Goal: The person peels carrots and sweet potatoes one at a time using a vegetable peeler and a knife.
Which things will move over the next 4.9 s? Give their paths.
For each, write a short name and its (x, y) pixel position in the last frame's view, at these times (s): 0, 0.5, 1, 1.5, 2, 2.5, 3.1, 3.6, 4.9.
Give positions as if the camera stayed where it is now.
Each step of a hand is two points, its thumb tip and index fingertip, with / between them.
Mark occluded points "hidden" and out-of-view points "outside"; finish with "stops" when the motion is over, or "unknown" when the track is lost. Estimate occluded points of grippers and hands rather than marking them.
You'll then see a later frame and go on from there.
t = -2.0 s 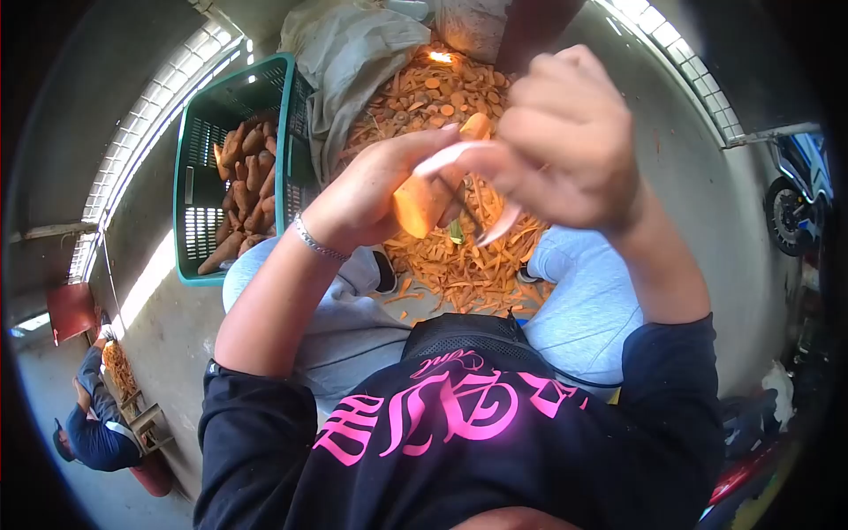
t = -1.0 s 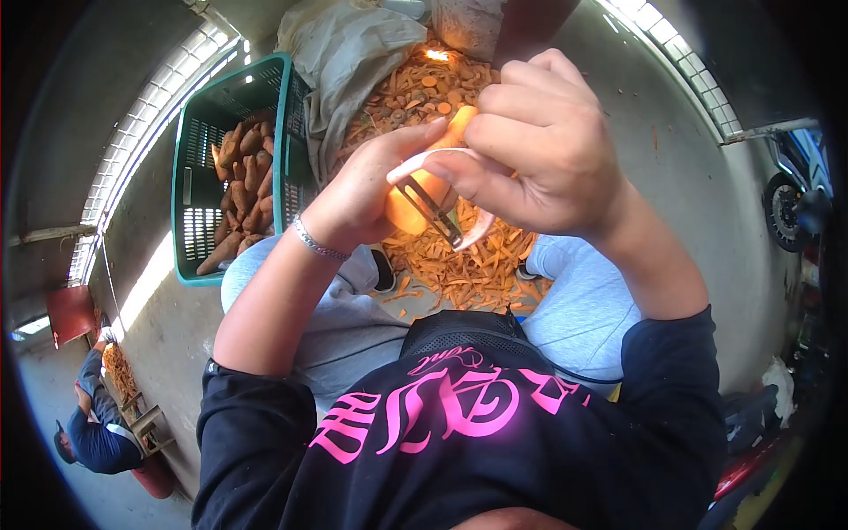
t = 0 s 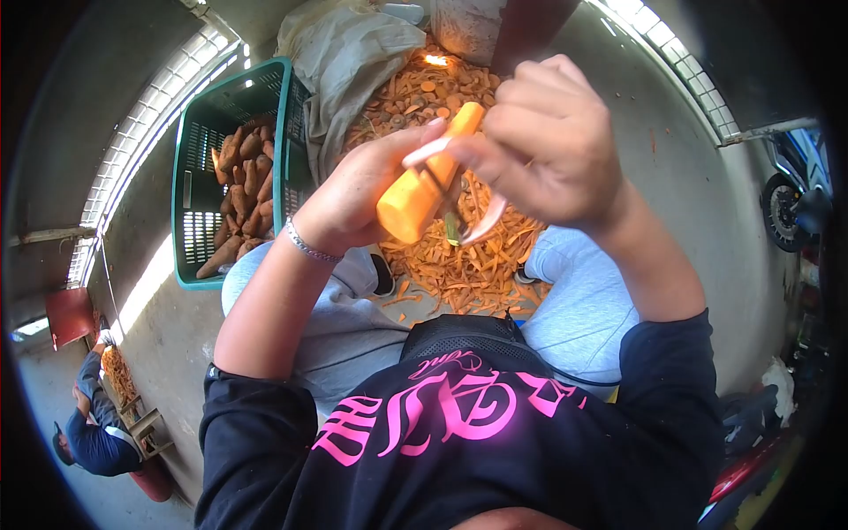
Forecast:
pink vegetable peeler: (474, 170) (470, 176) (543, 61) (501, 107) (470, 175) (460, 184) (501, 33) outside (518, 143)
carrot: (429, 179) (426, 202) (429, 175) (434, 142) (425, 160) (438, 178) (432, 172) (500, 18) hidden
left hand: (433, 112)/(464, 142) (435, 127)/(473, 158) (441, 115)/(462, 156) (413, 106)/(446, 125) (433, 110)/(465, 133) (449, 163)/(467, 160) (429, 109)/(458, 157) (405, 85)/(398, 115) (295, 194)/(279, 196)
right hand: (455, 153)/(508, 151) (442, 173)/(490, 157) (534, 31)/(551, 60) (485, 79)/(493, 95) (454, 166)/(494, 152) (443, 182)/(490, 162) (500, 75)/(490, 67) outside (524, 160)/(530, 150)

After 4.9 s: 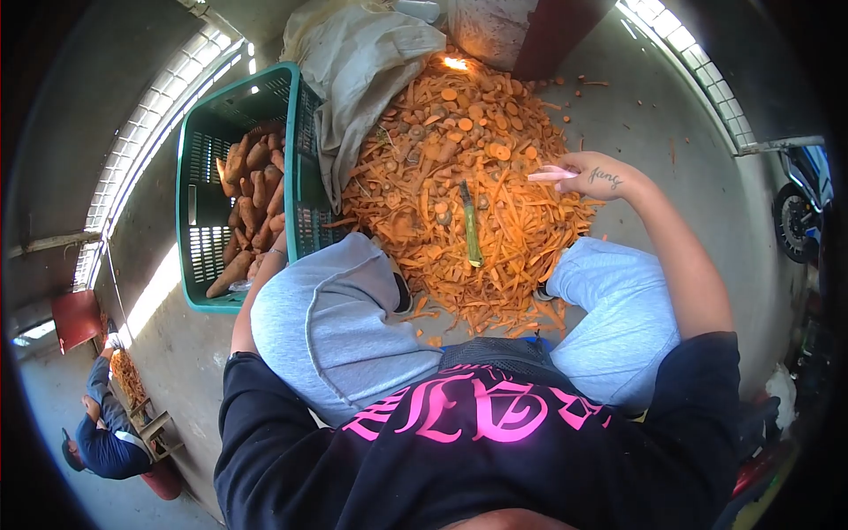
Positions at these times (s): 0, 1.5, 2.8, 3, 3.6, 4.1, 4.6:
pink vegetable peeler: (554, 174) (500, 192) (531, 250) stops
green-handled knife: (470, 225) (470, 225) (470, 225) (470, 225) (464, 222) (465, 228) (514, 158)
carrot: hidden (238, 122) (454, 129) (431, 116) (421, 128) (432, 151) (454, 155)
carrot: hidden (274, 136) (426, 168) (473, 183) stops
left hand: (308, 211)/(291, 211) (264, 144)/(266, 143) (469, 191)/(454, 178) (433, 174)/(428, 145) (439, 156)/(414, 159) (439, 176)/(417, 150) (463, 187)/(445, 144)
right hand: (558, 190)/(563, 177) (508, 208)/(513, 184) (465, 478)/(453, 457) (471, 303)/(457, 286) (460, 245)/(475, 224) (462, 236)/(474, 215) (499, 144)/(498, 157)

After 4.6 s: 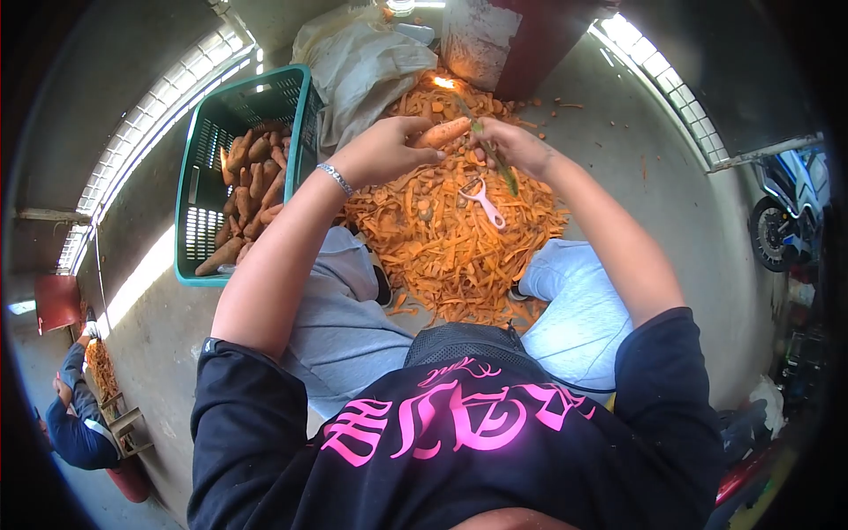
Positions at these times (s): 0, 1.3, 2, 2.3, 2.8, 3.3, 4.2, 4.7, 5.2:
green-handled knife: (488, 146) (482, 152) (532, 120) (543, 122) (574, 103) (573, 111) (581, 116) (595, 119) (500, 151)
carrot: (439, 135) (426, 133) (475, 157) (476, 168) (471, 153) (470, 170) (463, 170) (457, 168) (445, 134)
left hand: (445, 157)/(432, 129) (433, 116)/(420, 112) (469, 187)/(486, 153) (464, 200)/(487, 172) (464, 189)/(486, 153) (465, 200)/(479, 181) (461, 190)/(465, 185) (458, 184)/(470, 180) (447, 163)/(458, 137)
right hand: (475, 129)/(474, 143) (449, 174)/(475, 159) (489, 190)/(504, 126) (488, 204)/(503, 124) (490, 177)/(530, 127) (490, 200)/(516, 125) (484, 194)/(506, 129) (481, 192)/(508, 150) (475, 179)/(491, 171)

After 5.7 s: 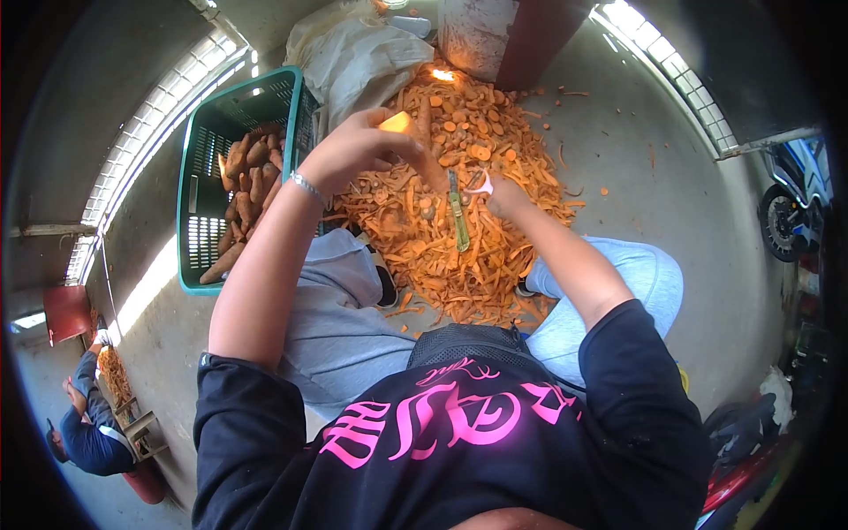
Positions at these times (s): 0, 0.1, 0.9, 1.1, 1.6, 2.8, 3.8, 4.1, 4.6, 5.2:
pink vegetable peeler: (485, 185) (486, 177) (431, 185) (461, 153) (514, 145) (556, 105) (536, 126) (488, 182) (550, 97) (490, 193)
carrot: (416, 150) (431, 137) (441, 163) (442, 166) (451, 169) (456, 181) (446, 182) (447, 199) (447, 193) (451, 206)
left hand: (415, 143)/(413, 129) (413, 129)/(416, 123) (435, 130)/(459, 149) (435, 130)/(461, 158) (437, 134)/(477, 160) (438, 145)/(472, 191) (440, 144)/(477, 187) (442, 152)/(476, 168) (455, 141)/(486, 193) (459, 154)/(484, 183)
right hand: (492, 200)/(496, 189) (492, 186)/(494, 178) (454, 148)/(497, 149) (467, 142)/(507, 142) (485, 143)/(536, 145) (535, 99)/(572, 106) (513, 124)/(561, 123) (460, 189)/(517, 166) (539, 88)/(572, 100) (466, 203)/(505, 176)

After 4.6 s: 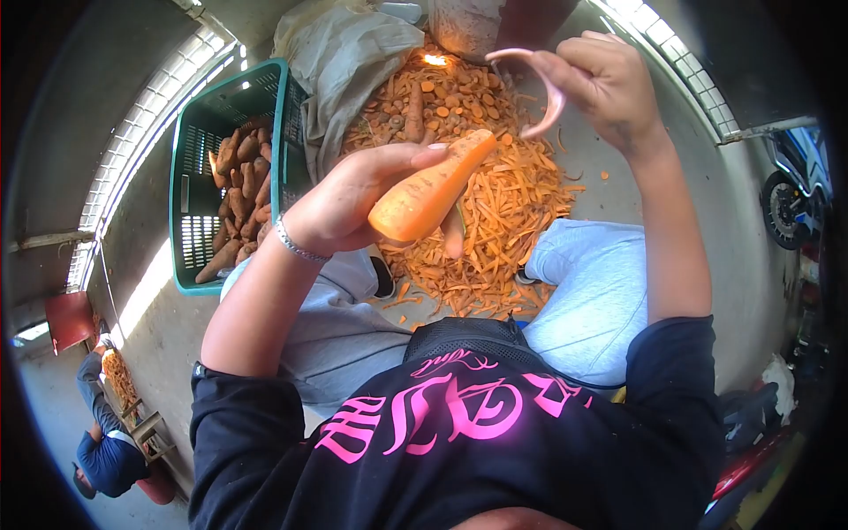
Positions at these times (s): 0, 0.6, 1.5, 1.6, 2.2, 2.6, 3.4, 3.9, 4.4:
pink vegetable peeler: (541, 79) (465, 197) (454, 197) (455, 193) (472, 180) (479, 168) (499, 138) (510, 121) (464, 179)
carrot: (432, 188) (438, 200) (434, 191) (434, 194) (431, 181) (435, 210) (436, 200) (438, 207) (435, 185)
left hand: (439, 131)/(475, 186) (445, 144)/(474, 174) (441, 159)/(470, 168) (437, 153)/(470, 169) (429, 126)/(473, 161) (444, 150)/(480, 192) (444, 147)/(485, 171) (441, 155)/(479, 192) (431, 143)/(466, 152)
right hand: (532, 70)/(569, 83) (451, 200)/(495, 168) (437, 204)/(484, 170) (441, 198)/(487, 166) (464, 177)/(519, 151) (464, 175)/(518, 151) unknown

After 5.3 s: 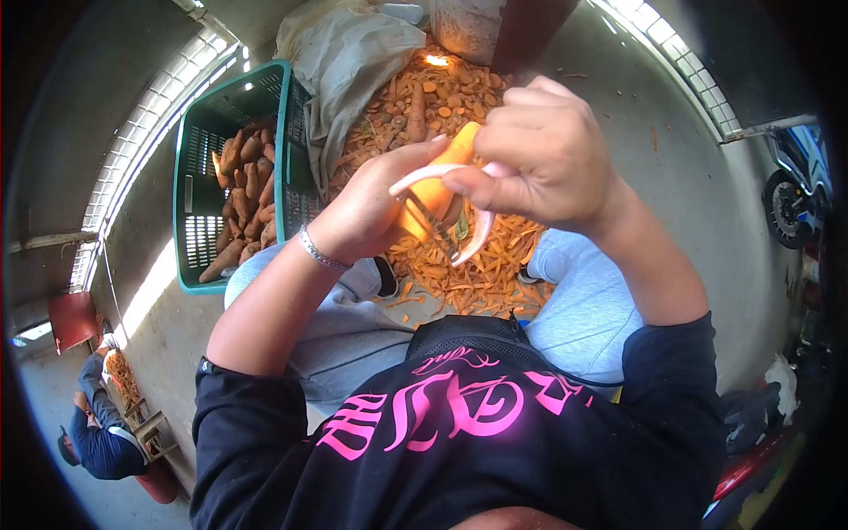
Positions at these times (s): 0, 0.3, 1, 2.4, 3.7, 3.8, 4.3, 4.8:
pink vegetable peeler: (464, 193) (496, 134) (496, 116) (811, 271) (504, 126) (489, 151) (490, 174) (490, 174)
green-handled knife: (461, 223) (461, 223) (461, 223) (461, 223) (461, 223) (461, 223) (489, 140) (617, 258)
carrot: (437, 185) (438, 199) (446, 182) (489, 173) hidden hidden hidden hidden
carrot: (416, 114) (416, 114) (416, 114) (416, 114) (416, 114) (416, 114) (422, 117) (432, 86)
left hand: (434, 136)/(467, 162) (442, 147)/(475, 183) (425, 111)/(469, 179) (471, 204)/(480, 161) (362, 97)/(362, 85) (383, 106)/(381, 86) (418, 128)/(424, 117) (419, 73)/(411, 69)
right hand: (447, 195)/(504, 171) (484, 135)/(529, 129) (473, 155)/(453, 152) (775, 190)/(731, 145) (507, 141)/(510, 150) (492, 161)/(499, 162) (459, 204)/(464, 190) (473, 145)/(469, 144)

